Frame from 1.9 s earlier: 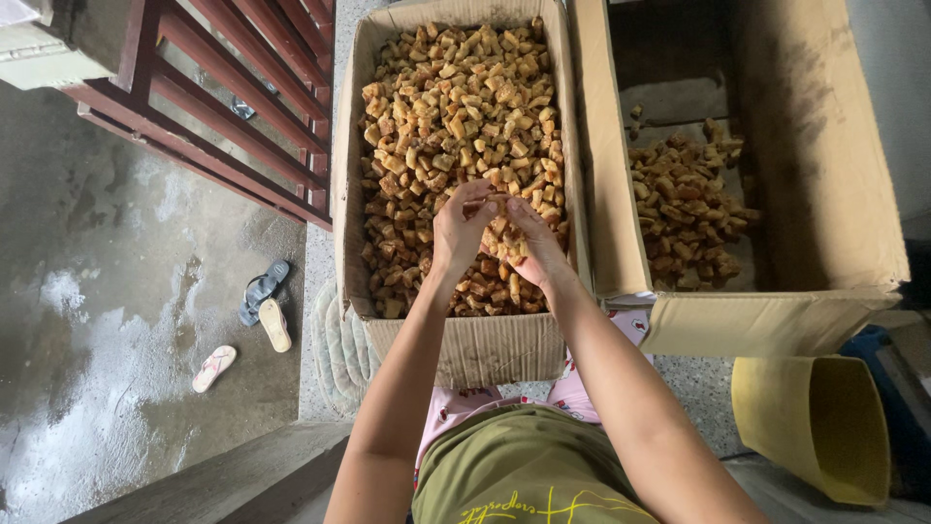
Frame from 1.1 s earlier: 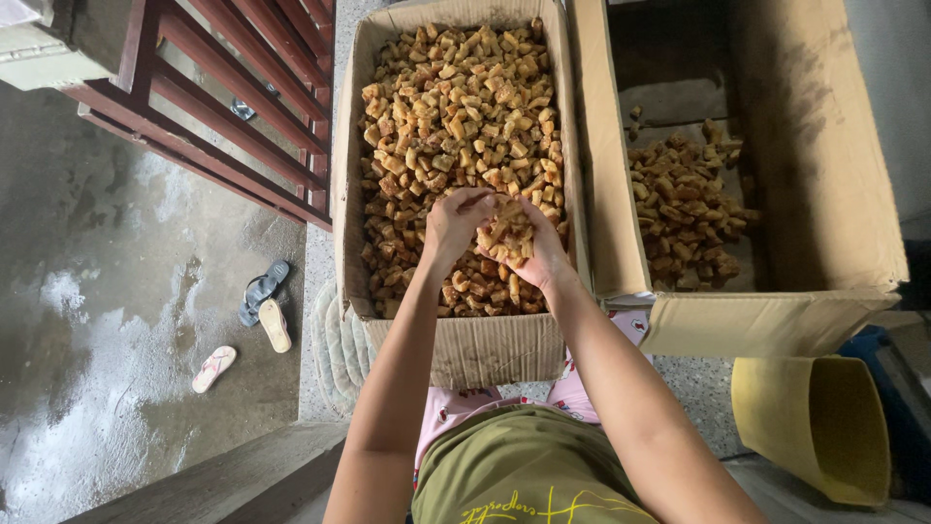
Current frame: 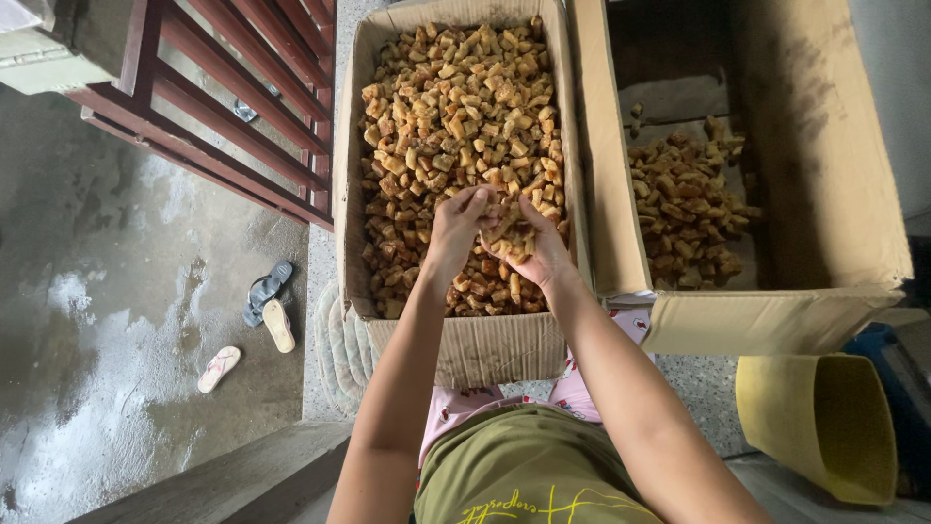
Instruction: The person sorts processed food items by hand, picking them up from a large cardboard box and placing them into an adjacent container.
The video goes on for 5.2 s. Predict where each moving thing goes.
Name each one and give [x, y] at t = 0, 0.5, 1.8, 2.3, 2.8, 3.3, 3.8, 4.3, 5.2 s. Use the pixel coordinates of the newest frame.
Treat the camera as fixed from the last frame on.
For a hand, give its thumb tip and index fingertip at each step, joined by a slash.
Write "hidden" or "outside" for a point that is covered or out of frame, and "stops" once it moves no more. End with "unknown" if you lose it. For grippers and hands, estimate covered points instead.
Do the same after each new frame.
handful of golden toasted bread cubes: hidden hidden hidden [490, 210] [538, 217] [529, 224] [528, 226] [530, 224] [516, 230]
left hand: [483, 193]/[497, 191] [482, 206]/[480, 181] [527, 254]/[509, 207] [479, 216]/[476, 193] [492, 241]/[492, 218] [471, 212]/[479, 193] [472, 239]/[481, 213] [485, 258]/[480, 249] [490, 238]/[499, 174]
right hand: [526, 194]/[496, 200] [536, 193]/[514, 199] [648, 109]/[632, 119] [546, 194]/[531, 195] [558, 189]/[537, 187] [558, 185]/[519, 184] [560, 186]/[522, 184] [561, 187]/[524, 185] [539, 190]/[498, 199]

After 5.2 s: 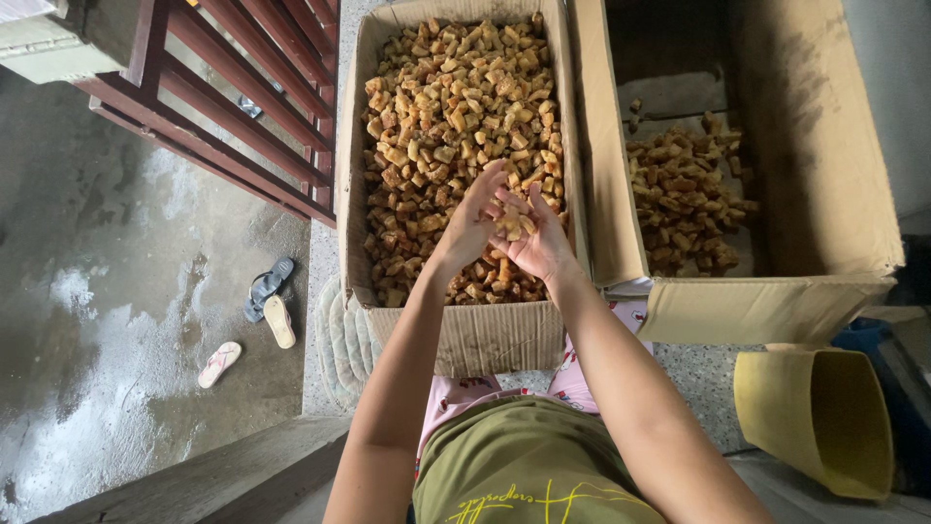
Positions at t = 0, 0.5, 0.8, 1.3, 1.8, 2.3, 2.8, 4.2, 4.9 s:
handful of golden toasted bread cubes: [516, 224] [530, 215] [527, 213] [523, 217] [536, 215] [531, 218] [530, 213] [522, 220] [521, 219]
left hand: [490, 231]/[500, 167] [492, 255]/[498, 230] [482, 244]/[491, 233] [500, 211]/[507, 188] [470, 213]/[481, 194] [472, 212]/[473, 212] [473, 209]/[482, 192] [516, 184]/[513, 203] [495, 187]/[492, 151]
right hand: [540, 184]/[498, 193] [540, 194]/[529, 180] [563, 182]/[525, 178] [564, 181]/[513, 180] [569, 183]/[529, 174] [578, 184]/[533, 177] [560, 185]/[523, 180] [553, 188]/[510, 190] [551, 185]/[504, 189]

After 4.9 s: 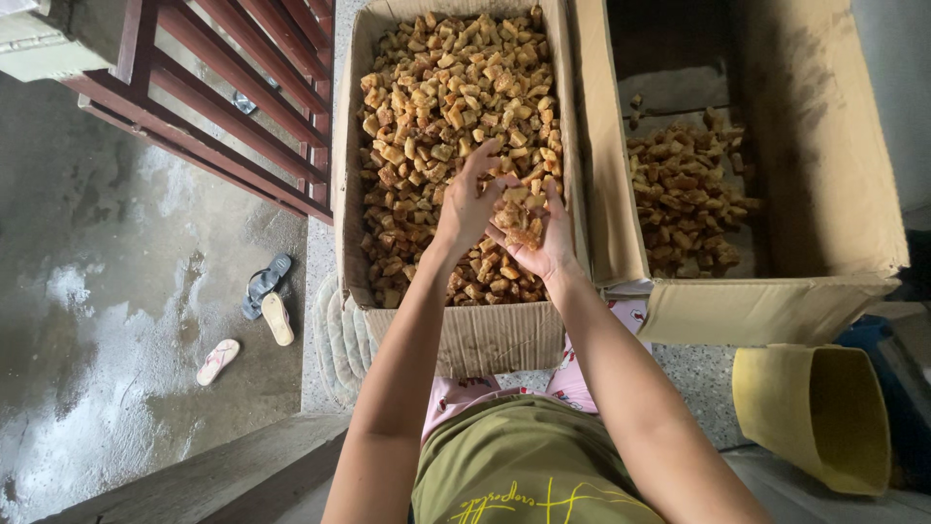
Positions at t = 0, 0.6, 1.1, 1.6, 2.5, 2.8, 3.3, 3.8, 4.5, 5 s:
handful of golden toasted bread cubes: [522, 215] [532, 216] [531, 212] [528, 210] [527, 213] [529, 214] [531, 216] [724, 107] hidden hidden
left hand: [497, 183]/[494, 147] [509, 290]/[505, 243] [511, 283]/[515, 248] [468, 203]/[469, 181] [482, 207]/[517, 182] [445, 208]/[471, 167] [481, 241]/[467, 214] [490, 247]/[470, 212] [490, 241]/[483, 216] [454, 139]/[404, 101]
right hand: [554, 181]/[505, 185] [566, 181]/[530, 175] [566, 178]/[528, 175] [565, 181]/[523, 174] [563, 181]/[521, 169] [566, 182]/[525, 170] [560, 182]/[527, 180] [792, 73]/[742, 54] [550, 164]/[538, 168] [530, 174]/[504, 174]

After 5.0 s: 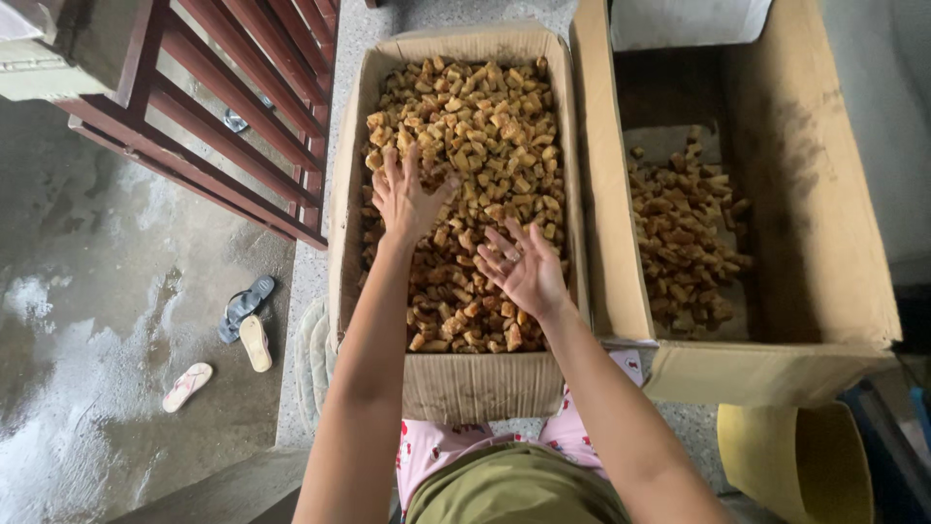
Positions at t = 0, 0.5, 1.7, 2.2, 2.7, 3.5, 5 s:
left hand: [459, 183]/[410, 142] [487, 230]/[465, 185] [492, 164]/[478, 132] [488, 252]/[495, 212] [435, 142]/[407, 116] [479, 243]/[464, 222] [443, 214]/[481, 223]
right hand: [534, 224]/[507, 221] [553, 218]/[528, 213] [491, 143]/[502, 122] [503, 244]/[503, 209] [460, 165]/[481, 124] [493, 259]/[483, 216] [533, 229]/[516, 225]

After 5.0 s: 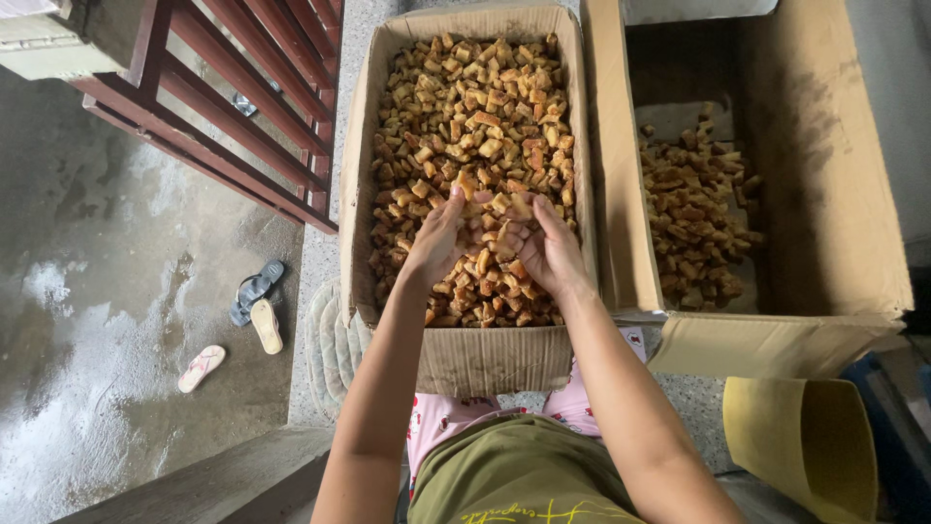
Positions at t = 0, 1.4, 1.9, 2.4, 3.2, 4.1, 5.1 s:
small clump of toasted bread pieces: [502, 208] [512, 202] [505, 193] [516, 207] [559, 200] hidden hidden
left hand: [453, 189]/[490, 199] [482, 204]/[502, 193] [509, 208]/[502, 185] [470, 188]/[492, 180] [519, 243]/[518, 230] [478, 210]/[478, 187] [471, 222]/[487, 191]
right hand: [541, 204]/[524, 200] [543, 197]/[525, 187] [525, 198]/[517, 184] [532, 196]/[522, 177] [553, 184]/[554, 163] [529, 207]/[534, 179] [529, 199]/[513, 203]

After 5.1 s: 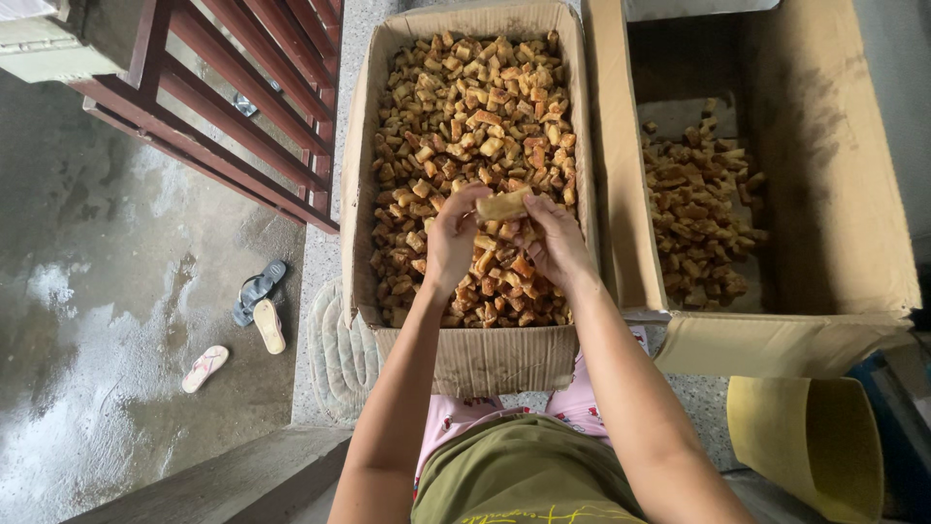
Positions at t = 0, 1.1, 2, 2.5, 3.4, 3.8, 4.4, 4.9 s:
long golden toasted bread piece: [503, 205] [491, 209] [502, 206] [505, 198] [505, 208] [523, 199] [547, 204] [555, 218]
left hand: [473, 221]/[489, 190] [501, 206]/[514, 209] [494, 203]/[500, 201] [496, 195]/[494, 210] [480, 188]/[493, 217] [492, 190]/[491, 188] [499, 241]/[499, 202] [472, 241]/[474, 212]
right hand: [531, 197]/[516, 202] [516, 193]/[504, 220] [530, 185]/[515, 216] [516, 188]/[492, 209] [526, 189]/[518, 218] [545, 187]/[519, 189] [574, 182]/[549, 179] [579, 199]/[562, 182]

